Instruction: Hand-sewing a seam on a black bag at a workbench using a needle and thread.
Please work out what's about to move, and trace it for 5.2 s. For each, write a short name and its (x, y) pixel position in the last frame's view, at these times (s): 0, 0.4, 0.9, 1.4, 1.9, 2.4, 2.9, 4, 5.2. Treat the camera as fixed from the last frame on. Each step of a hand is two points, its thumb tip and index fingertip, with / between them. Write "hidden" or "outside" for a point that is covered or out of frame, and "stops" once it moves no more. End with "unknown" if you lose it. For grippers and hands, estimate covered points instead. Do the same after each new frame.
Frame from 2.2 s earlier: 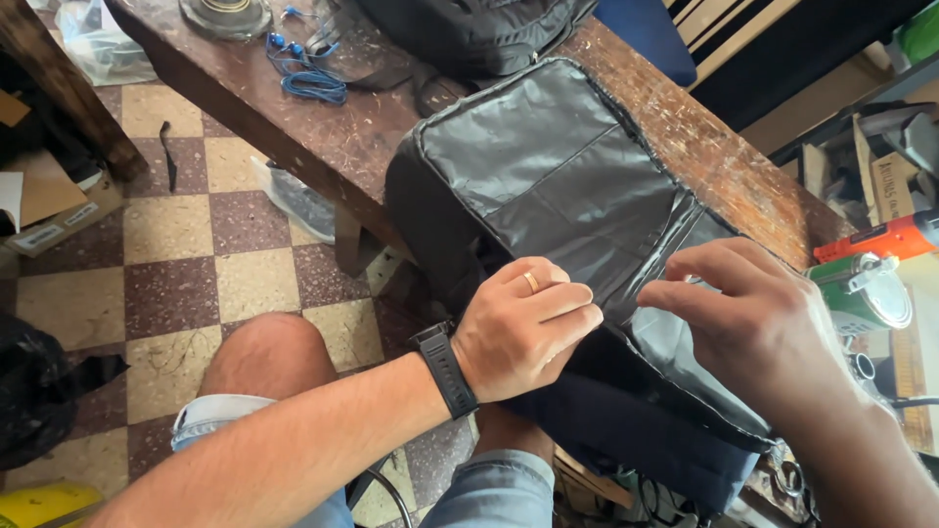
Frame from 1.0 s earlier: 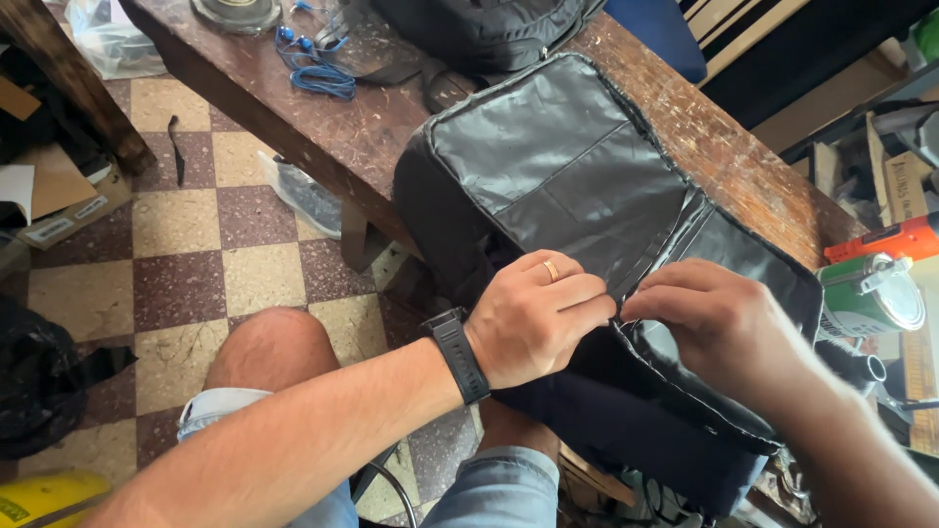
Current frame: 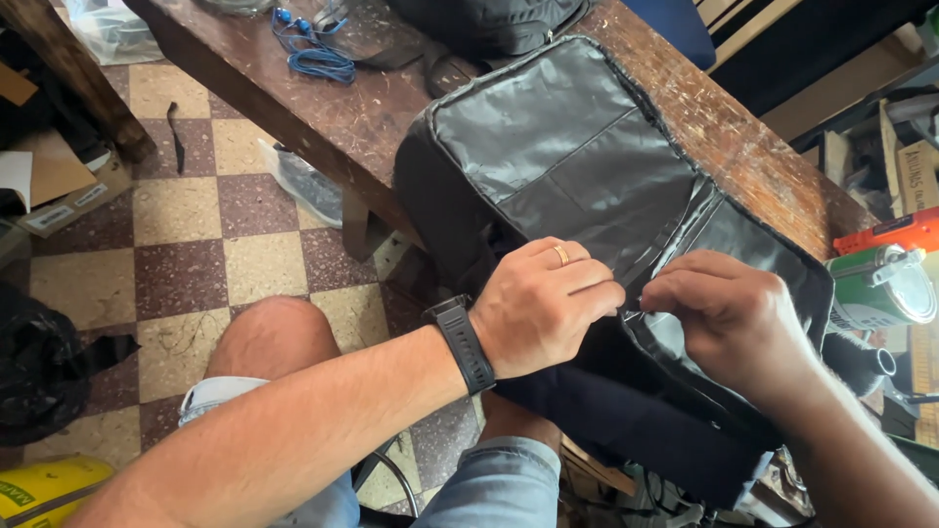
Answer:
sewing needle with thread: (634, 314) (644, 311) (656, 300) (644, 299) (634, 301) (644, 301) (642, 315) (654, 304) (522, 447)
left hand: (609, 284)/(606, 304) (610, 288)/(607, 304) (593, 283)/(598, 309) (591, 286)/(601, 304) (592, 280)/(591, 305) (581, 282)/(590, 309) (591, 284)/(607, 308) (599, 279)/(610, 299) (611, 283)/(598, 303)
right hand: (690, 298)/(649, 307) (702, 295)/(662, 299) (734, 282)/(684, 284) (716, 274)/(664, 282) (708, 292)/(647, 293) (723, 297)/(666, 286) (705, 296)/(659, 304) (686, 296)/(674, 296) (504, 498)/(512, 490)

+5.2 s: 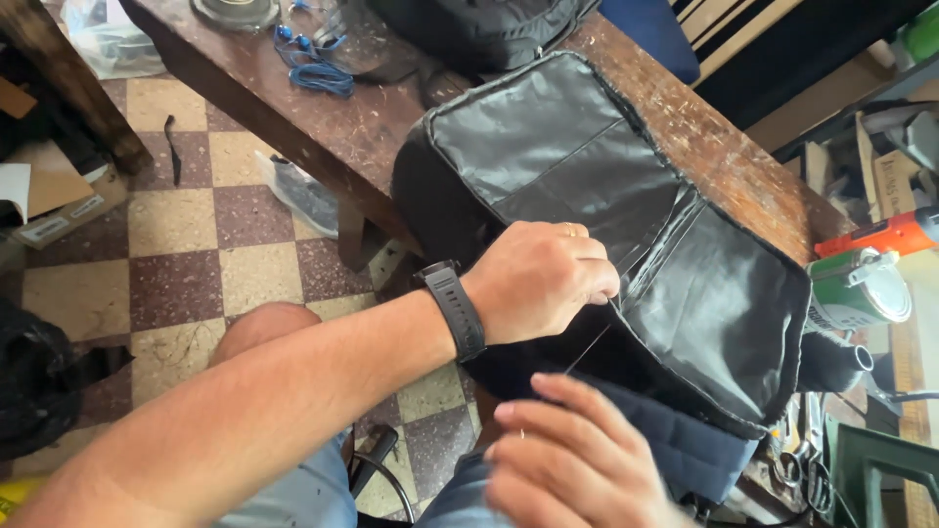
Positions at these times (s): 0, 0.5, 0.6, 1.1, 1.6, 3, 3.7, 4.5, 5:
black bag with navy straps: (613, 249) (620, 261) (620, 271) (611, 268) (625, 255) (656, 241) (636, 226) stops
sewing needle with thread: (522, 431) hidden hidden hidden hidden hidden (634, 288) (632, 286) (635, 280)
left hand: (603, 278)/(591, 297) (611, 296)/(588, 300) (613, 297)/(589, 299) (544, 258)/(557, 265) (564, 244)/(574, 236) (630, 243)/(623, 253) (621, 252)/(616, 260) (616, 249)/(610, 266) (605, 255)/(614, 269)

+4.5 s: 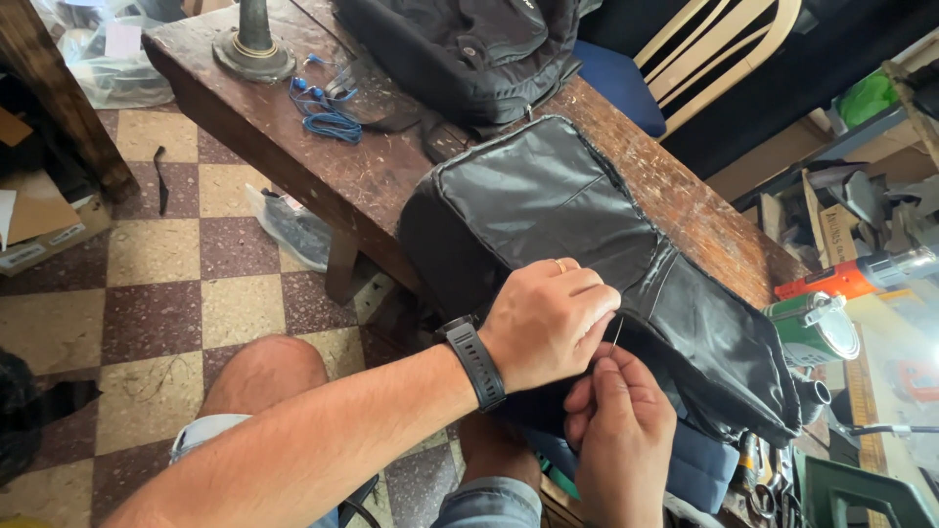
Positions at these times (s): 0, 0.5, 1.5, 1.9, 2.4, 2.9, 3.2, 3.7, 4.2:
sewing needle with thread: (618, 334) (620, 329) (614, 339) (614, 340) (595, 368) (615, 353) (616, 350) (616, 347) (612, 357)
left hand: (604, 302)/(599, 317) (594, 307)/(602, 320) (583, 314)/(605, 325) (588, 320)/(603, 328) (577, 312)/(592, 328) (585, 311)/(598, 325) (583, 313)/(598, 324) (591, 316)/(603, 328) (583, 316)/(604, 331)
right hand: (605, 362)/(579, 352) (615, 347)/(594, 340) (602, 370)/(587, 363) (606, 362)/(584, 353) (594, 398)/(572, 391) (604, 385)/(582, 376) (605, 385)/(581, 375) (606, 375)/(587, 364) (600, 379)/(577, 375)

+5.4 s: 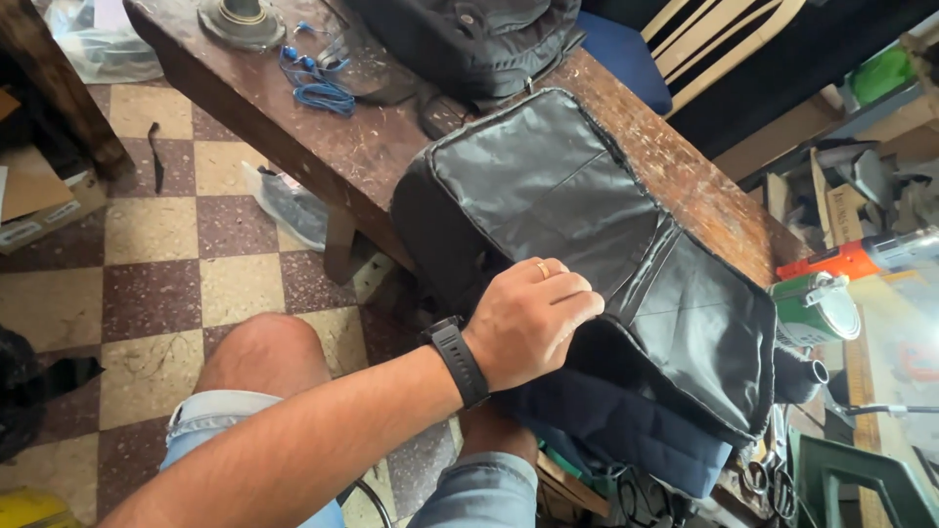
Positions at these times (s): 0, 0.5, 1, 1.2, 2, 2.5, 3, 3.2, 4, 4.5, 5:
sewing needle with thread: hidden (639, 311) (614, 308) (613, 306) (607, 307) (597, 313) (611, 305) (608, 311) (613, 312) (605, 313) hidden
left hand: (586, 298)/(590, 313) (561, 293)/(581, 310) (564, 289)/(579, 306) (562, 287)/(579, 305) (560, 283)/(575, 305) (562, 286)/(574, 305) (559, 286)/(571, 309) (564, 284)/(571, 310) (562, 285)/(570, 310) (565, 285)/(569, 309) (571, 286)/(564, 308)

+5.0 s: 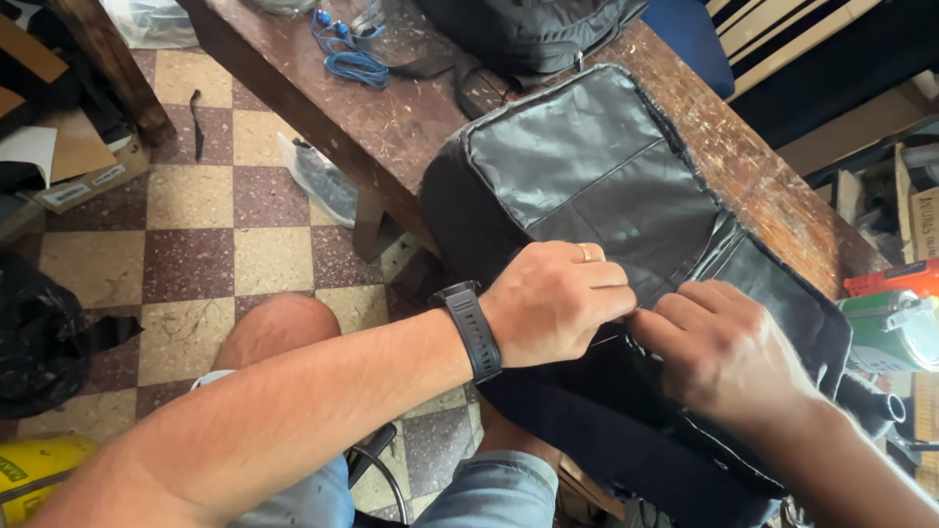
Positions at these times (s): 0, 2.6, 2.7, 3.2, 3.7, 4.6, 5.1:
black bag with navy straps: (635, 267) (664, 298) (662, 295) (679, 303) (609, 319) (619, 336) (638, 342)
left hand: (607, 292)/(598, 316) (544, 272)/(558, 261) (536, 290)/(555, 263) (564, 288)/(544, 283) (517, 384)/(513, 386) (551, 395)/(547, 408) (564, 380)/(569, 390)
right hand: (688, 326)/(667, 346) (698, 525)/(728, 521) (683, 466)/(766, 439) (798, 403)/(806, 405) (701, 450)/(703, 455) (580, 416)/(571, 411) (588, 392)/(582, 389)

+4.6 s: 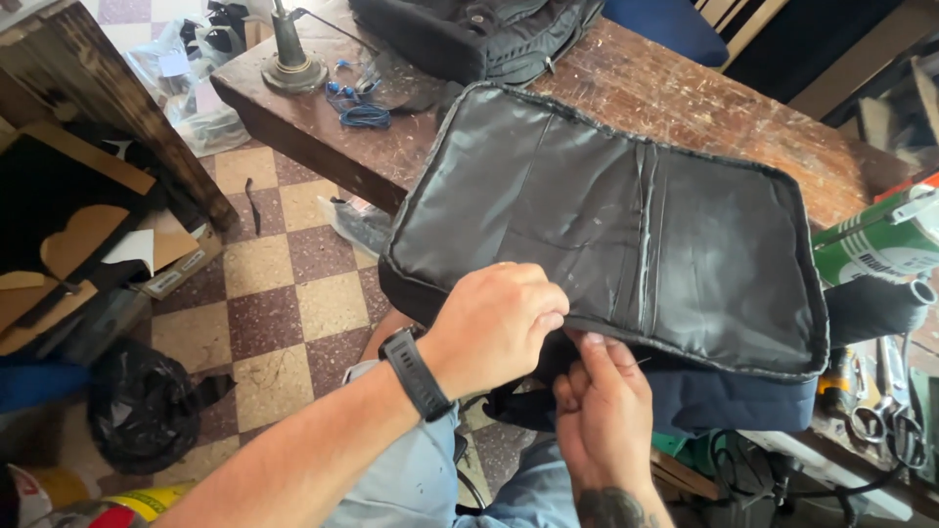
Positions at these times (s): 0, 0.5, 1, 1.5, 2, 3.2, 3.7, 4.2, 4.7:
black bag with navy straps: (602, 257) (618, 258) (624, 263) (638, 253) (636, 255) (638, 245) (638, 238) stops
sewing needle with thread: (643, 361) hidden hidden hidden hidden hidden hidden (623, 300) hidden
left hand: (552, 313)/(552, 326) (558, 297)/(565, 305) (558, 287)/(558, 295) (567, 256)/(570, 273) (564, 249)/(567, 262) (554, 263)/(573, 263) (606, 273)/(611, 268) (580, 257)/(578, 286) (590, 251)/(595, 268)
right hand: (588, 335)/(580, 332) (591, 314)/(587, 314) (554, 307)/(561, 309) (576, 280)/(576, 290) (566, 280)/(580, 277) (601, 272)/(596, 279) (608, 282)/(596, 287) (612, 339)/(588, 297) (617, 348)/(606, 344)

